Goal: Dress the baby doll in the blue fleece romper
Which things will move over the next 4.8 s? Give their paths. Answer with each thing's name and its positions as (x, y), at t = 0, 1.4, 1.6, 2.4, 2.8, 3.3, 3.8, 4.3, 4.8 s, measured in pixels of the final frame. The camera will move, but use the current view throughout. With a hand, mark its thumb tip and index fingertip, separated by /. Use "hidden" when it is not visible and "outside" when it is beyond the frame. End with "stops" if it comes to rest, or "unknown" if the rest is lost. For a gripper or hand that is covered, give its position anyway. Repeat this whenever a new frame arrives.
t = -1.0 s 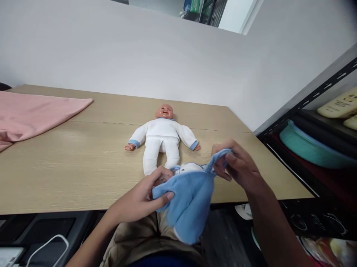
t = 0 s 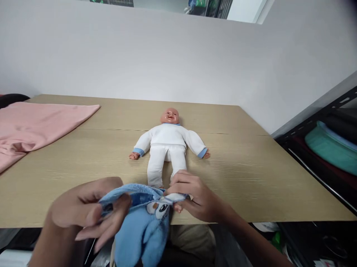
blue fleece romper: (143, 222) (162, 214) (163, 215) (163, 214) (161, 210) (164, 203) (171, 191) (176, 191) (179, 190)
right hand: (170, 202)/(165, 204) (170, 226)/(166, 225) unknown

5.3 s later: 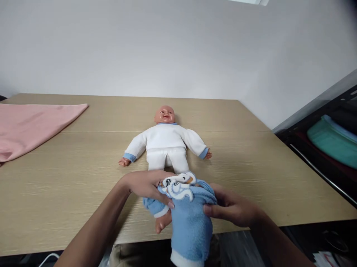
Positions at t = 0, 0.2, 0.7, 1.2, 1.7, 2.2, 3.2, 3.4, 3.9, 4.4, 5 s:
blue fleece romper: (184, 209) (179, 209) (179, 196) (182, 197) (189, 201) (189, 209) (177, 191) (174, 194) (170, 199) (174, 184) (171, 187)
left hand: (175, 213)/(185, 195) (173, 195)/(185, 183) (172, 196)/(183, 187) (176, 210)/(180, 202) (194, 214)/(190, 201) (179, 208)/(185, 193) (182, 204)/(180, 180) (164, 200)/(159, 174) (152, 199)/(153, 196) (156, 185)/(152, 190) (156, 181)/(154, 178)
right hand: (200, 216)/(195, 214) (194, 223)/(190, 218) (194, 202)/(187, 203) (188, 190)/(189, 189) (201, 203)/(196, 197) (198, 218)/(192, 197) (201, 195)/(195, 181) (194, 187)/(194, 186) (190, 209)/(189, 196) (183, 158)/(187, 161) (184, 176)/(188, 175)

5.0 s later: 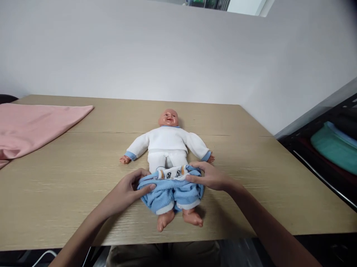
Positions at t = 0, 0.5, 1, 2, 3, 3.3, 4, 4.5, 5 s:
blue fleece romper: (171, 189) (169, 175) (169, 181) (169, 171) (170, 169) (171, 169) (169, 172) stops
left hand: (156, 183)/(155, 180) (156, 154)/(152, 158) (149, 167)/(151, 162) (153, 151)/(152, 153) (158, 145)/(152, 147) (157, 145)/(156, 149) (150, 153)/(151, 150) (144, 148)/(146, 145) (147, 147)/(150, 142)
right hand: (184, 178)/(188, 178) (179, 153)/(182, 157) unknown

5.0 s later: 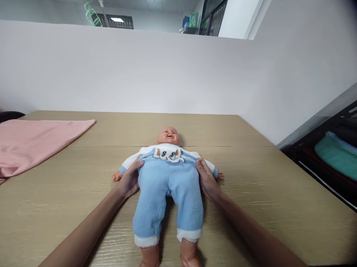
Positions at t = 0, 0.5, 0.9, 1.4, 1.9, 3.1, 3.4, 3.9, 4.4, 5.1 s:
baby doll in white outfit: (168, 164) (168, 165) (168, 167) (172, 165) (170, 167) (169, 168) (168, 168) (174, 167) (176, 165) (173, 168)
blue fleece romper: (169, 188) (170, 189) (170, 189) (168, 185) (168, 187) (173, 189) (174, 190) (179, 189) (179, 187) (177, 191)
left hand: (147, 162)/(150, 156) (143, 160)/(144, 163) (145, 165)/(145, 167) (145, 172)/(148, 170) (133, 162)/(136, 163) unknown
right hand: (196, 161)/(192, 161) (195, 165)/(196, 161) (145, 146)/(143, 148) (140, 155)/(130, 154) (150, 157)/(139, 159) (156, 147)/(158, 147) (154, 147)/(158, 150) (165, 145)/(169, 145) (178, 154)/(180, 154) (218, 174)/(217, 162)

